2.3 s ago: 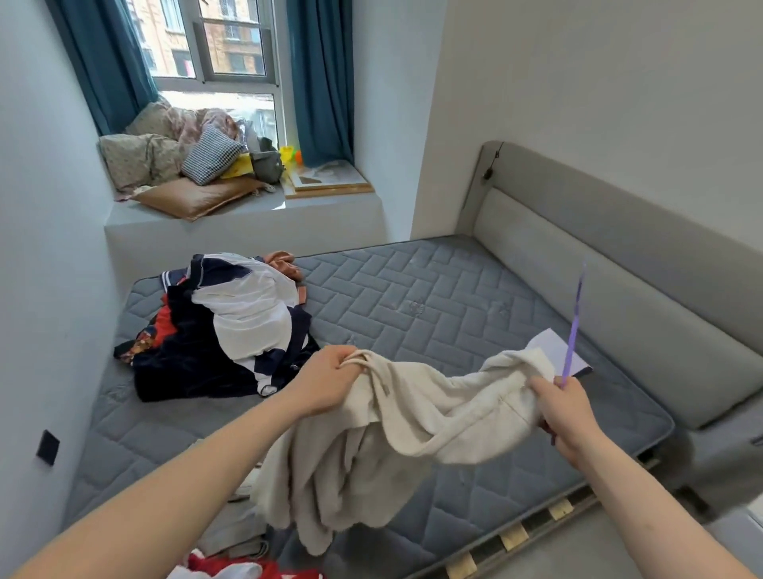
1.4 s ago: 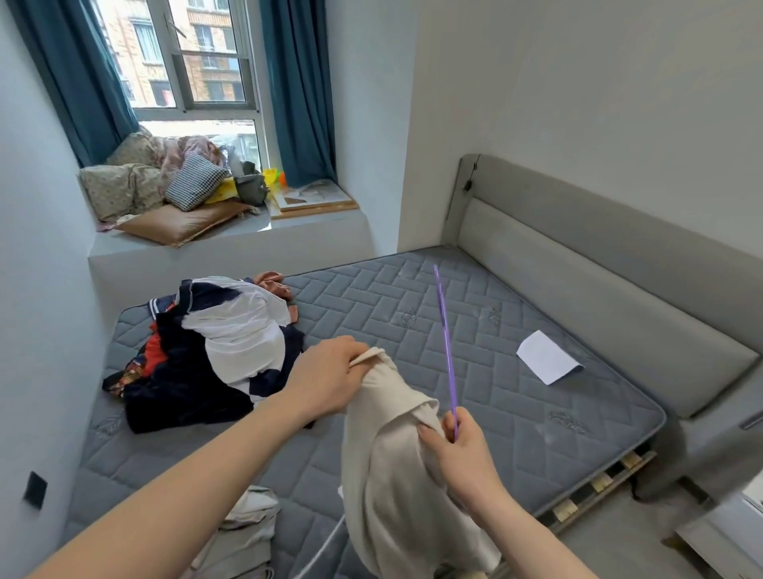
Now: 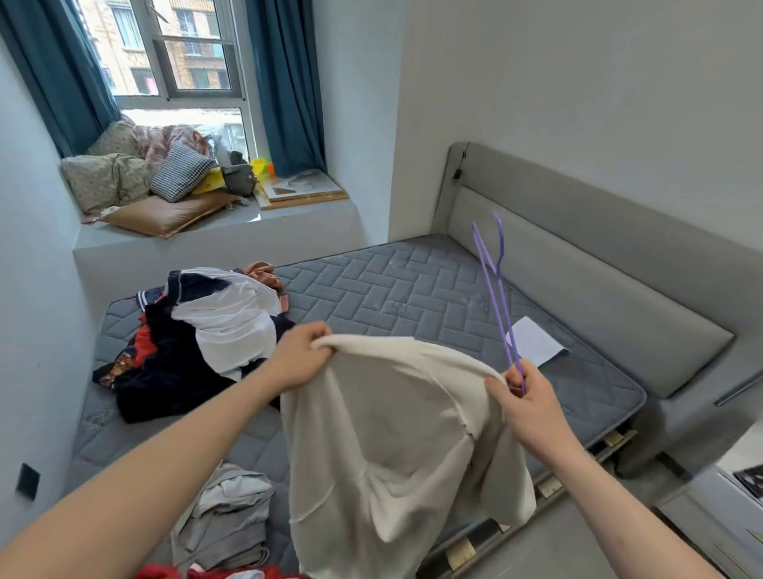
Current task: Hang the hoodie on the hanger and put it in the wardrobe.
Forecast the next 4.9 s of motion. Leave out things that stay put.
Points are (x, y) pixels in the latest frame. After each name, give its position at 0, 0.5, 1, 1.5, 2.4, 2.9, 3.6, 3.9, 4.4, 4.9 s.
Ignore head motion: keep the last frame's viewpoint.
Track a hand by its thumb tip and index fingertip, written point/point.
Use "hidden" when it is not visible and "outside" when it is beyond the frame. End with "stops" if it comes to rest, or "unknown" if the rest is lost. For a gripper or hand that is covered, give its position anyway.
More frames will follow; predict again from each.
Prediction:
cream hoodie with red stripes: (393, 448) (383, 432) (410, 478) (419, 465) (340, 439) (348, 424) (333, 416) (342, 418) (399, 388) (423, 388)
purple hanger: (498, 298) (457, 392) (480, 284) (489, 303) (437, 366) (415, 377) (455, 360) (436, 357) (451, 341) (476, 325)
left hand: (330, 349)/(330, 353) (410, 290)/(408, 307) (329, 428)/(338, 419) (400, 387)/(394, 395) (328, 303)/(326, 311) (343, 287)/(339, 308) (331, 266)/(331, 280) (348, 263)/(351, 282) (411, 235)/(421, 260) (422, 306)/(438, 274)
right hand: (485, 379)/(517, 386) (433, 444)/(470, 420) (451, 377)/(487, 374) (484, 386)/(517, 383) (503, 412)/(475, 411) (484, 408)/(467, 425) (533, 394)/(514, 412) (508, 390)/(491, 407) (490, 393)/(485, 415) (505, 369)/(529, 413)

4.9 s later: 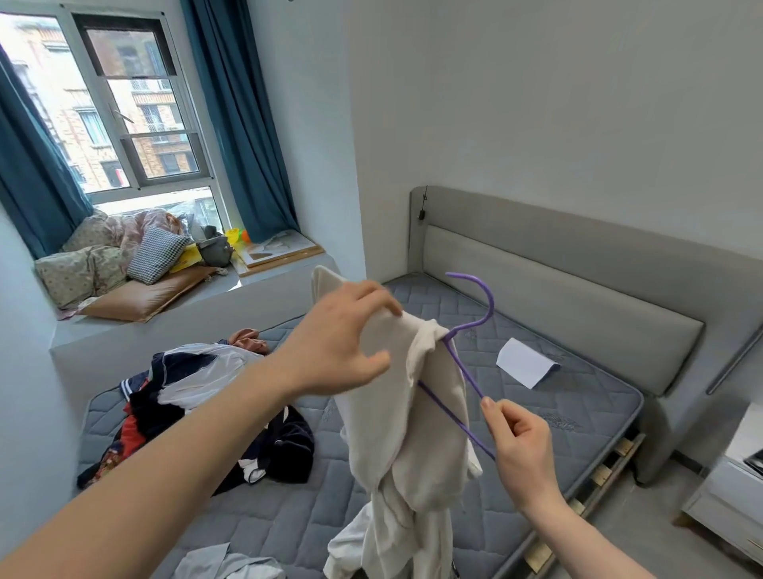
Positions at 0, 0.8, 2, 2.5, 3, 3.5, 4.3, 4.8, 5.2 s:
cream hoodie with red stripes: (403, 436) (357, 422) (415, 365) (415, 342) (517, 350) outside outside hidden hidden
purple hanger: (447, 364) (456, 325) (385, 252) (414, 167) (580, 196) outside hidden hidden hidden
left hand: (390, 357)/(401, 325) (382, 282)/(356, 281) (335, 251)/(325, 270) (358, 215)/(344, 237) (481, 244)/(449, 249) outside/(762, 260) unknown
right hand: (481, 401)/(509, 441) (411, 486)/(428, 468) (460, 201)/(447, 207) (520, 246)/(534, 210) (641, 298)/(674, 319) outside unknown

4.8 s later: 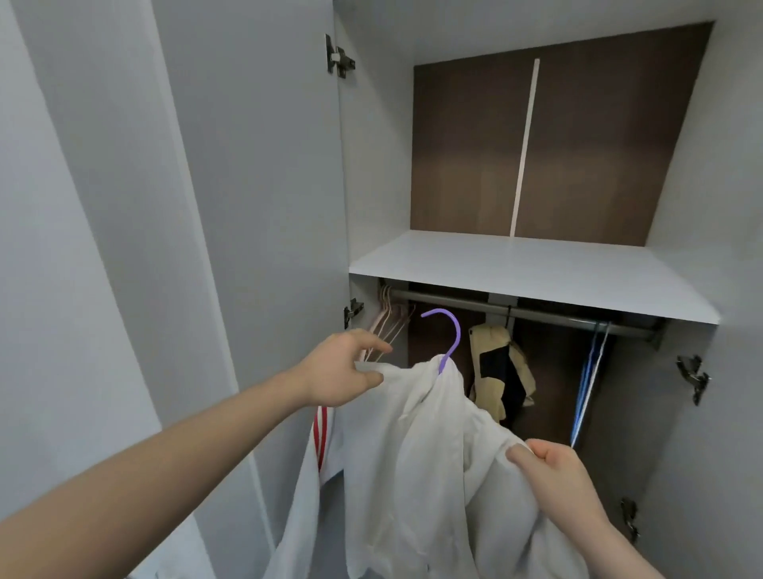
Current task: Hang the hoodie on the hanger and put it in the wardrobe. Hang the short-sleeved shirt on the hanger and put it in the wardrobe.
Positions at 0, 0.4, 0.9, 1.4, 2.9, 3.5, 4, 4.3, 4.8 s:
cream hoodie with red stripes: (429, 478) (476, 456) (446, 435) (444, 428) (451, 436) stops
purple hanger: (445, 361) (489, 345) (482, 308) hidden (483, 312) (483, 312) (483, 312) (483, 312) hidden
blue hanger: (587, 384) (587, 384) (587, 384) (587, 384) (587, 384) (569, 365) (530, 380) (487, 442) outside
left hand: (378, 374)/(389, 351) (418, 328)/(423, 302) (430, 294)/(432, 266) (451, 274)/(433, 269) (452, 274)/(434, 269) (450, 276)/(434, 271) (444, 345)/(439, 307) (391, 523)/(384, 488) outside
right hand: (509, 455)/(540, 473) (516, 430)/(526, 446) (472, 364)/(462, 372) (472, 344)/(466, 353) (564, 380)/(581, 370) (559, 390)/(556, 388) (520, 413)/(518, 412) (459, 483)/(464, 489) outside

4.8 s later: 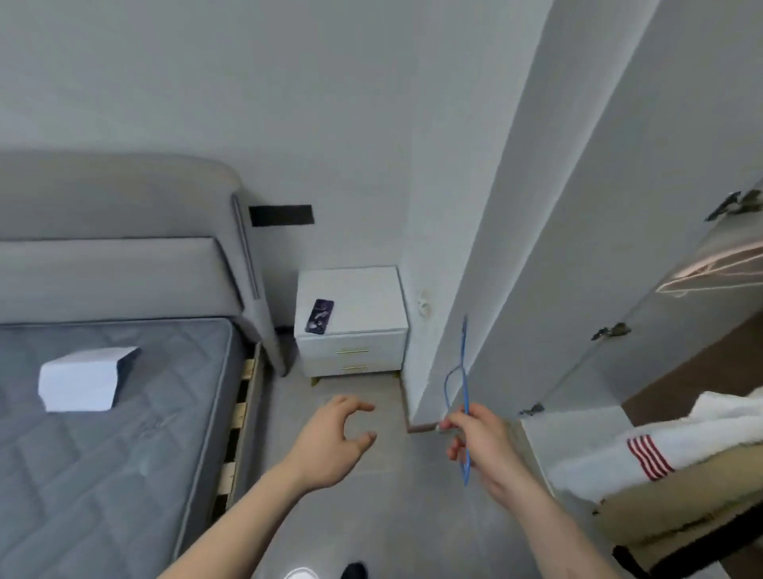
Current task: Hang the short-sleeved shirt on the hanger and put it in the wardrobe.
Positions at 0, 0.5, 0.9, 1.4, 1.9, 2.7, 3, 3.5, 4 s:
blue hanger: (461, 400) outside outside hidden hidden hidden hidden hidden hidden
left hand: (372, 437)/(372, 412) outside outside unknown
right hand: (449, 421)/(451, 421) (216, 578)/outside outside unknown

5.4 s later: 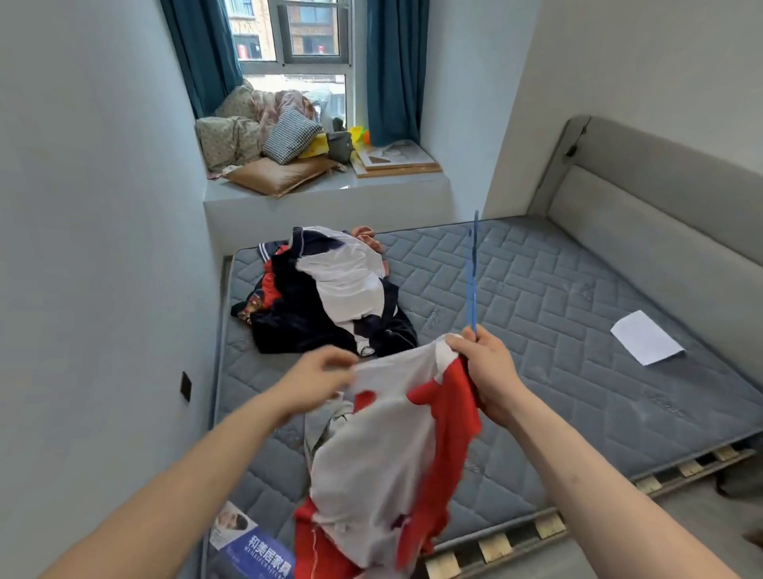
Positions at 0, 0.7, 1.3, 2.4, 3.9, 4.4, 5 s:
blue hanger: (473, 286) (524, 291) (468, 388) (563, 309) (452, 304) (490, 291) (507, 291)
red and white shirt: (387, 460) (395, 421) (371, 428) (456, 404) (383, 383) (413, 393) (389, 381)
left hand: (350, 375)/(352, 360) (344, 404)/(357, 412) (365, 305)/(382, 321) (436, 340)/(413, 346) (396, 310)/(421, 296) (346, 309)/(336, 315) (342, 238)/(354, 251)
right hand: (445, 342)/(473, 345) (495, 300)/(520, 314) (429, 381)/(458, 387) (529, 330)/(569, 327) (430, 334)/(437, 332) (463, 311)/(493, 313) (478, 307)/(520, 318)

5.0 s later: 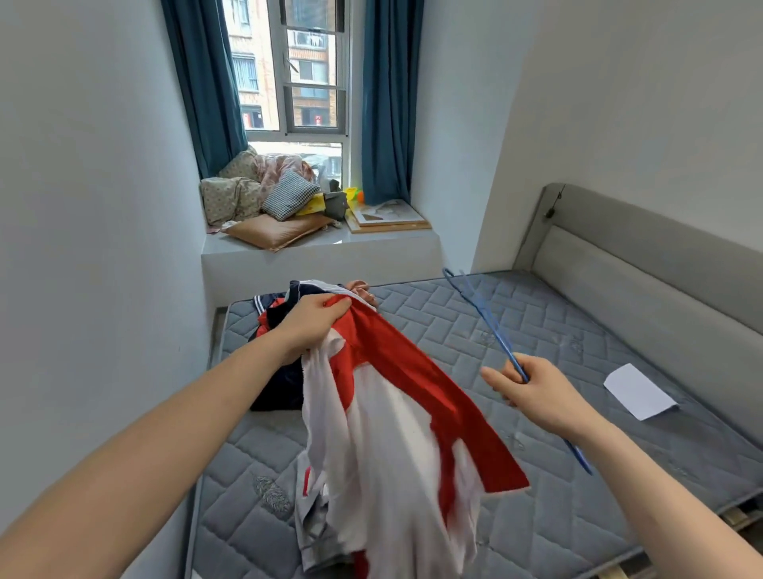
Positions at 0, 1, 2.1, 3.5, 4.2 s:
blue hanger: (507, 352) (425, 378) (459, 347) (404, 318) (407, 231)
red and white shirt: (393, 442) (340, 423) (369, 393) (362, 374) (414, 321)
left hand: (349, 300)/(361, 312) (333, 286)/(332, 295) (421, 358)/(422, 351) (334, 260)/(326, 266) (347, 227)/(339, 248)
right hand: (480, 368)/(521, 379) (477, 372)/(458, 384) (486, 349)/(475, 368) (536, 347)/(530, 350) (481, 280)/(484, 269)

